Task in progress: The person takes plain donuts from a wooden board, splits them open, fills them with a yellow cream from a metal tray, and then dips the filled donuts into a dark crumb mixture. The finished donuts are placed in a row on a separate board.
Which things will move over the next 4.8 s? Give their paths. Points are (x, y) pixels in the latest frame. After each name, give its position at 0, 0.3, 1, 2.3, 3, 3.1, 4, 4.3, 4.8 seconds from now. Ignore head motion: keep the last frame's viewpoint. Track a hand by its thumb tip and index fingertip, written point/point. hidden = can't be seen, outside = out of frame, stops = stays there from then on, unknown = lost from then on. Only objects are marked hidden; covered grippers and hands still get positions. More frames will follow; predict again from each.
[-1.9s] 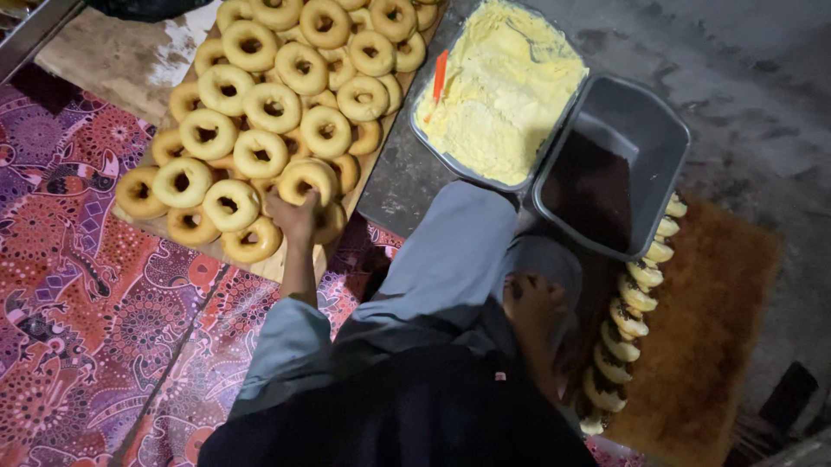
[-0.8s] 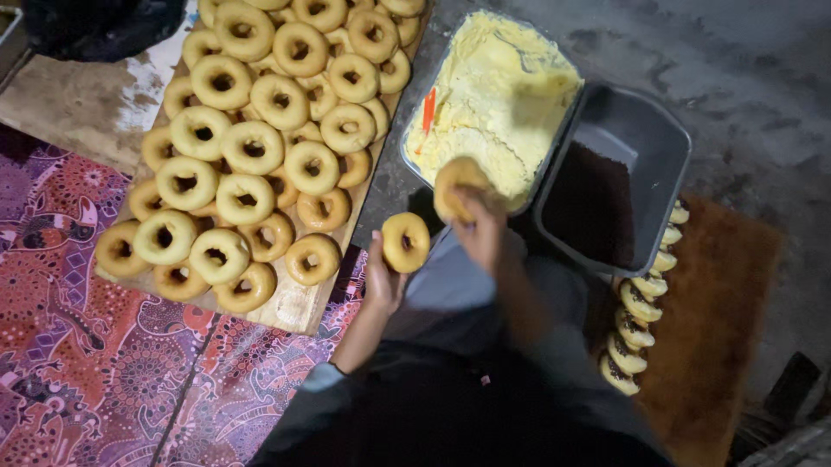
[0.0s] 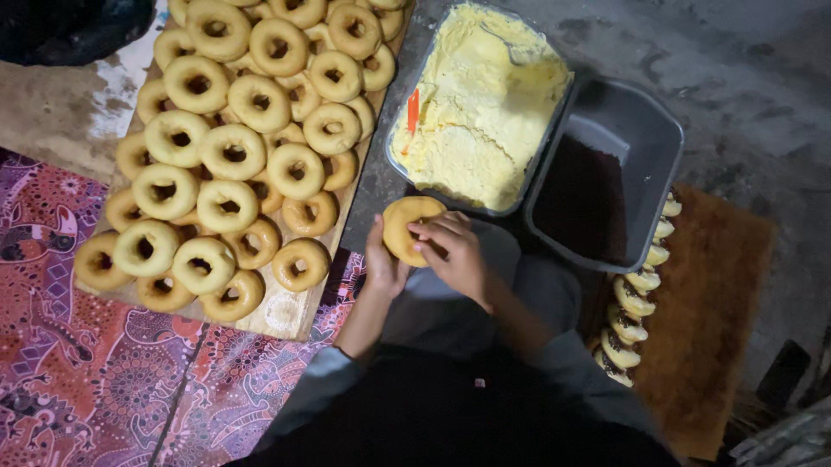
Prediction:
golden ring donut: (400, 233) (413, 235) (438, 267) (448, 297) (483, 305) (488, 308) (467, 298) (425, 284) (404, 270)
pale ring donut: (417, 228) (452, 185) (477, 242) (482, 294) (499, 295) (502, 296) (533, 276) (468, 297) (467, 171)
left hand: (375, 217)/(406, 209) (381, 225)/(409, 219) (407, 249)/(438, 244) (431, 275)/(463, 268) (487, 329)/(480, 307) (493, 334)/(484, 307) (441, 289)/(466, 279) (399, 279)/(430, 263) (373, 263)/(400, 250)
right hand: (414, 245)/(413, 228) (443, 196)/(443, 182) (474, 251)/(477, 234) (484, 307)/(483, 295) (529, 296)/(511, 277) (526, 299)/(509, 275) (510, 298)/(531, 269) (459, 336)/(454, 308) (451, 203)/(455, 172)

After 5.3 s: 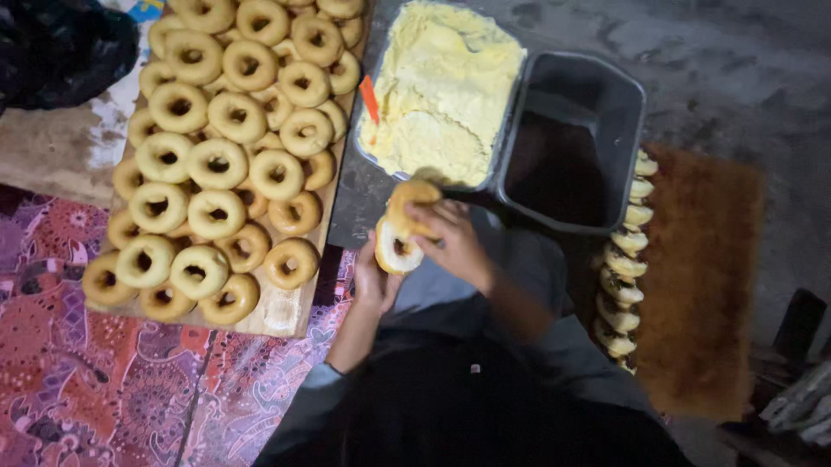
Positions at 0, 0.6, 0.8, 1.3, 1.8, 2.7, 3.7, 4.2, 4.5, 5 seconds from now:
golden ring donut: (397, 245) (438, 258) (450, 270) (428, 255) (442, 259) (443, 260) (444, 252) (444, 248) (448, 248) (442, 251)
pale ring donut: (414, 208) (453, 252) (486, 229) (506, 266) (539, 230) (537, 183) (558, 219) (657, 380) (633, 387) (641, 378)
left hand: (372, 232)/(397, 223) (410, 249)/(436, 241) (424, 261)/(448, 252) (392, 248)/(426, 234) (413, 244)/(441, 239) (413, 250)/(443, 241) (418, 242)/(447, 235) (419, 237)/(447, 229) (428, 236)/(451, 227) (418, 236)/(445, 229)
right hand: (413, 241)/(408, 208) (459, 293)/(465, 263) (482, 251)/(498, 219) (532, 279)/(517, 265) (576, 243)/(556, 225) (553, 182)/(554, 167) (603, 230)/(595, 218) (688, 400)/(688, 382) (666, 411)/(664, 393) (681, 400)/(680, 387)

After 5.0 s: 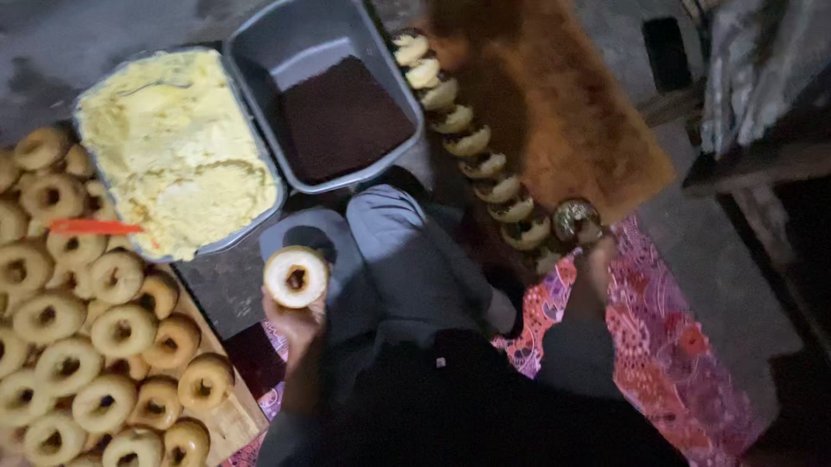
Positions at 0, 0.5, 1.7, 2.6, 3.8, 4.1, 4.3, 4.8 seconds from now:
golden ring donut: (296, 276) (300, 274) (344, 153) (572, 208) (563, 206) stops
pale ring donut: (576, 222) (568, 226) (565, 241) stops
left hand: (258, 285)/(283, 256) (266, 280)/(296, 255) (297, 235)/(333, 225) stops
right hand: (608, 221)/(603, 209) (604, 212)/(610, 196) (356, 136)/(348, 133) (596, 202)/(595, 197) (562, 228)/(591, 184) (562, 226)/(590, 185) stops

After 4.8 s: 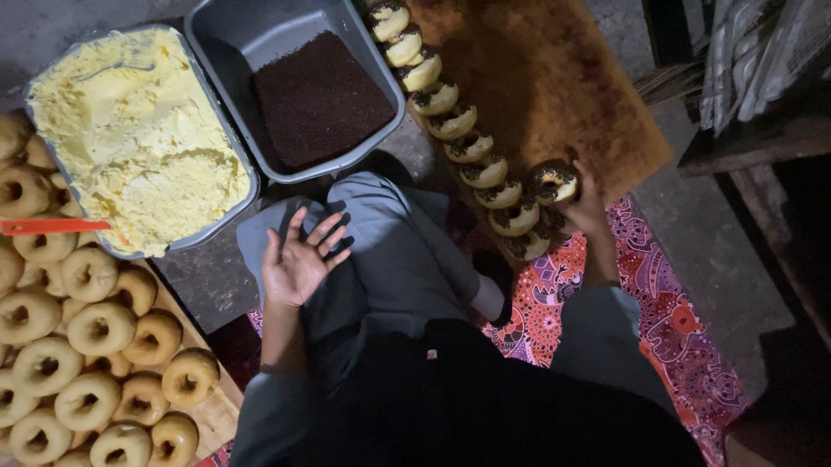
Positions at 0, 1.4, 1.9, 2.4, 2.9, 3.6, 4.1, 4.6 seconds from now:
pale ring donut: (121, 449) (106, 443) outside (217, 354) (200, 307) (208, 277) (213, 280) (201, 299)
pale ring donut: outside outside outside (177, 342) (143, 291) (140, 223) (146, 220) (171, 294)
left hand: (266, 230)/(303, 208) (102, 459)/outside outside (202, 363)/(172, 354) (160, 317)/(171, 298) (175, 297)/(186, 269) (177, 298)/(192, 271) (166, 320)/(184, 284)
right hand: (550, 202)/(574, 159) (336, 247)/(329, 232) (329, 241)/(326, 228) (214, 326)/(194, 308) (193, 304)/(159, 288) (190, 241)/(157, 237) (189, 237)/(160, 234) (223, 307)/(188, 297)

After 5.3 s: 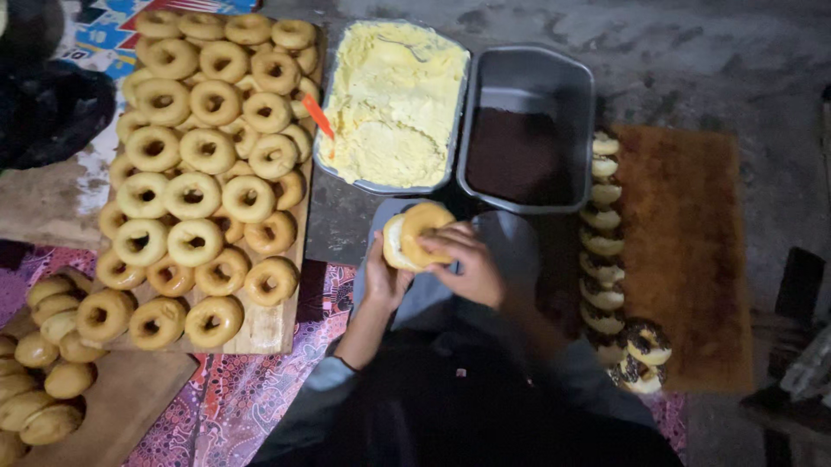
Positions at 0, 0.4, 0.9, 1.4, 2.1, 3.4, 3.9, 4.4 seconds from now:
pale ring donut: (400, 243) (410, 234) (418, 235) (415, 232) (427, 230) (502, 187) (543, 222) (666, 287)
pale ring donut: (427, 232) (426, 228) (499, 177) (527, 196) (655, 309) (644, 322) stops
left hand: (376, 234)/(406, 227) (387, 226)/(416, 220) (384, 228)/(413, 220) (380, 225)/(408, 217) (395, 219)/(424, 212) (440, 242)/(460, 244) (439, 237)/(461, 237) (345, 240)/(354, 243)
right hand: (428, 268)/(422, 242) (431, 264)/(425, 231) (496, 180)/(496, 164) (561, 196)/(552, 185) (678, 316)/(688, 311) (497, 187)/(499, 176) (573, 215)/(560, 213) (694, 292)/(691, 289)

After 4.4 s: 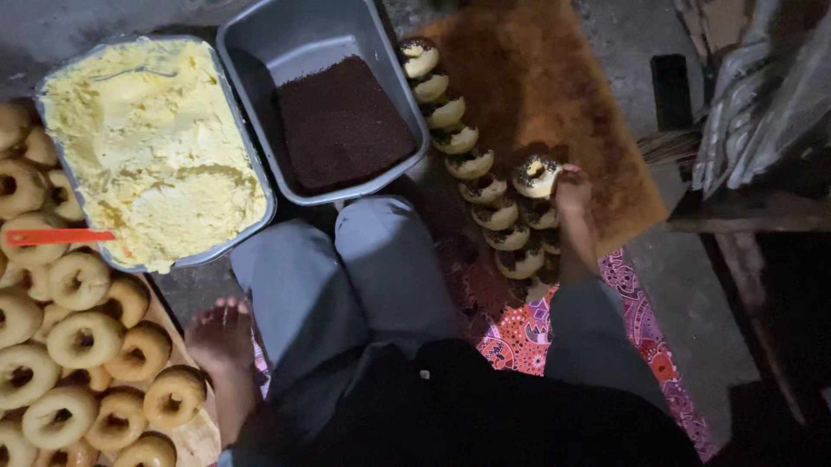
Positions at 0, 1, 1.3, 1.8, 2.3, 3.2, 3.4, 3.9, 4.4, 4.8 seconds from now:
pale ring donut: (536, 175) (508, 192) stops
golden brown ring donut: (174, 397) (154, 382) (93, 459) (194, 356) (170, 320) (187, 310) (177, 291) (176, 299) (181, 311) (193, 298)
golden brown ring donut: (145, 455) (145, 455) (111, 463) (240, 314) (159, 203) (156, 277) (176, 197) (167, 202) (178, 294) (202, 313)
left hand: (192, 316)/(205, 312) (158, 380)/(141, 424) (100, 466)/outside (181, 365)/(159, 360) (118, 342)/(144, 310) (138, 316)/(155, 289) (150, 320)/(160, 291) (128, 328)/(150, 291) (136, 327)/(160, 291) (167, 322)/(189, 288)
right hand: (562, 167)/(559, 164) (409, 201)/(407, 192) (373, 201)/(371, 193) (209, 318)/(189, 294) (171, 243)/(132, 236) (171, 306)/(131, 301) (164, 231)/(136, 218) (159, 237)/(128, 225) (186, 330)/(140, 317) (218, 351)/(176, 347)

